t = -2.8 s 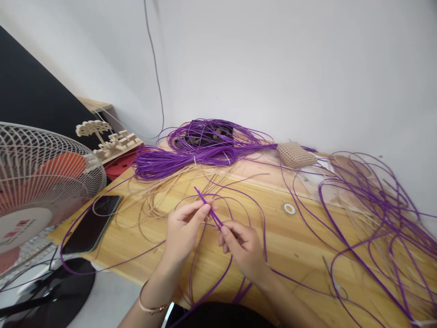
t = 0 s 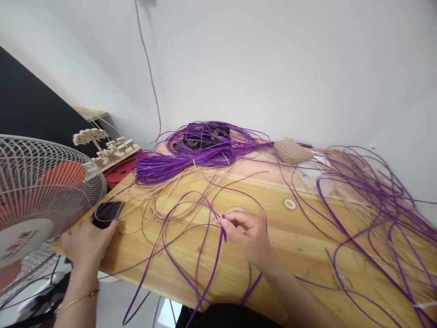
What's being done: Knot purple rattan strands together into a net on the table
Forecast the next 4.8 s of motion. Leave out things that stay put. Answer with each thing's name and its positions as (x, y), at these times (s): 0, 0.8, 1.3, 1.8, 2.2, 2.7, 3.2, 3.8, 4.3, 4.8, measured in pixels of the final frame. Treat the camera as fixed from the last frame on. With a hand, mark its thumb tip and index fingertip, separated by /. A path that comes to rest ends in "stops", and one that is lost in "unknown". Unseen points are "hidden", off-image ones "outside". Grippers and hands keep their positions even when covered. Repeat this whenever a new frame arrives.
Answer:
long purple rattan strands: (223, 223) (212, 243) (206, 247) (205, 253) (204, 254) (204, 253) (206, 249) (205, 249) (205, 249) (208, 247)
left hand: (119, 217)/(107, 221) (62, 247)/(60, 238) (89, 238)/(88, 224) (79, 263)/(81, 249) (88, 255)/(91, 242) (99, 241)/(100, 228) (100, 238)/(102, 227) (98, 241)/(84, 232) (100, 239)/(84, 229) (113, 223)/(92, 216)
right hand: (222, 220)/(219, 229) (210, 244)/(211, 252) (205, 247)/(206, 257) (204, 253)/(205, 262) (203, 254)/(204, 263) (204, 252)/(206, 263) (205, 249)/(206, 258) (204, 249)/(205, 259) (204, 247)/(205, 258) (207, 247)/(209, 257)

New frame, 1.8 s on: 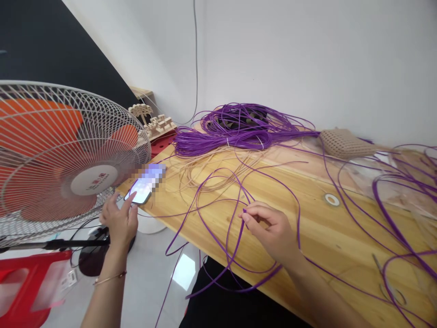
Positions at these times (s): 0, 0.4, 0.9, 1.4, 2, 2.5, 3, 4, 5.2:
long purple rattan strands: (244, 216) (243, 216) (243, 215) (245, 213) (244, 213) (243, 213) (247, 212) (250, 212) (253, 212)
left hand: (135, 204)/(135, 195) (141, 200)/(142, 191) (149, 191)/(148, 183) (150, 189)/(149, 183) (148, 191)/(138, 183) (149, 190)/(138, 180) (158, 180)/(143, 172) (161, 179)/(143, 172) (160, 178)/(138, 168)
right hand: (243, 215)/(243, 224) (243, 215)/(243, 224) (244, 214)/(244, 225) (245, 212)/(244, 221) (243, 212)/(243, 222) (243, 211)/(243, 221) (247, 211)/(246, 221) (249, 212)/(251, 223) (253, 210)/(252, 221)

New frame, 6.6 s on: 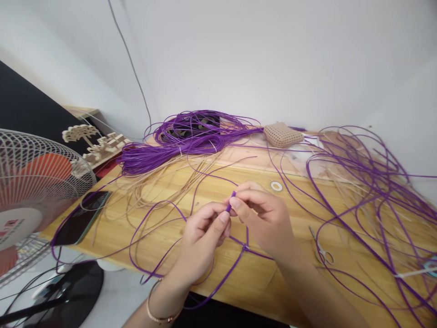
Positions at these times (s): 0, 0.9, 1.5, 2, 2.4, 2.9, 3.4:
long purple rattan strands: (229, 206) (230, 209) (235, 207) (241, 192) (258, 182) (252, 175) (249, 155)
left hand: (229, 212)/(230, 219) (229, 217)/(232, 221) (232, 216)/(237, 219) (205, 218)/(208, 226) (193, 220)/(187, 235) (248, 179)/(254, 179) (243, 186)/(247, 199)
right hand: (231, 200)/(227, 210) (230, 205)/(228, 214) (239, 197)/(235, 205) (290, 153)/(290, 157) (339, 128)/(347, 135) (259, 159)/(250, 168) (267, 102)/(262, 113)

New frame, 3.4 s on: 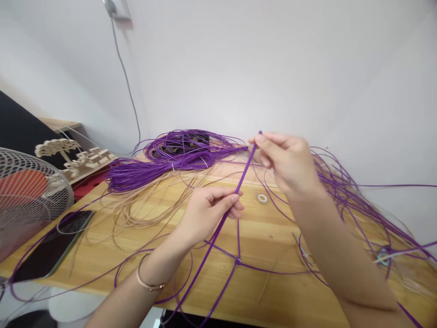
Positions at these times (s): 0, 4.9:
long purple rattan strands: (244, 171) (237, 159)
left hand: (240, 196)/(244, 207) (233, 156)/(234, 165)
right hand: (255, 135)/(252, 142) (233, 163)/(240, 179)

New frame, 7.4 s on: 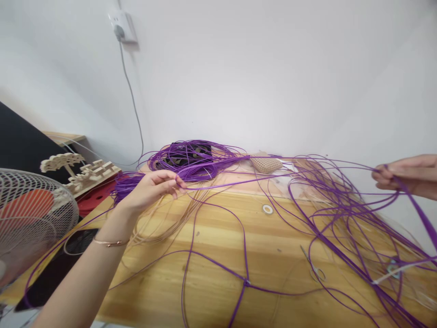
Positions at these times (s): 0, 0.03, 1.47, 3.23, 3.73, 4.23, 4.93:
long purple rattan strands: (281, 174) (281, 175) (259, 184) (277, 207) (276, 207) (275, 208) (270, 207)
left hand: (181, 184)/(181, 184) (180, 184)/(181, 184) (176, 184)/(177, 186) (174, 206)/(174, 206) (184, 207)/(180, 209) (184, 206)/(183, 203) (189, 212)/(186, 209)
right hand: (387, 175)/(377, 177) (387, 175)/(377, 177) (355, 190)/(352, 198) unknown

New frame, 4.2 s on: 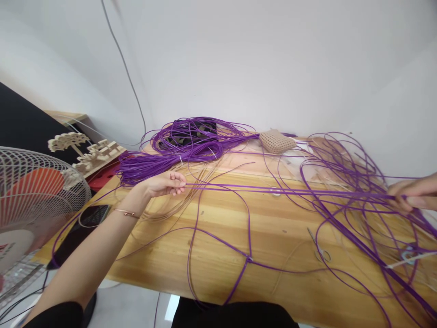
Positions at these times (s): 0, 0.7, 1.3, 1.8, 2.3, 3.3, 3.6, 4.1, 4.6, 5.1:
long purple rattan strands: (285, 190) (280, 190) (268, 199) (247, 211) (246, 215) (258, 240) (256, 231) (250, 217) (250, 215) (254, 214)
knotted purple rattan net piece: (249, 260) (249, 260) (249, 260) (249, 260) (249, 260) (245, 270) (251, 250) (253, 238) (254, 237) (250, 233)
left hand: (186, 187)/(185, 184) (191, 193)/(189, 189) (212, 206)/(209, 200) (236, 214)/(236, 210) (244, 220)/(245, 217) (245, 275)/(244, 270) (251, 257)/(250, 253) (257, 235)/(255, 239) (258, 238)/(255, 240) (252, 232)/(253, 234)
right hand: (400, 203)/(401, 207) (377, 201)/(370, 204) (371, 178)/(350, 177) unknown

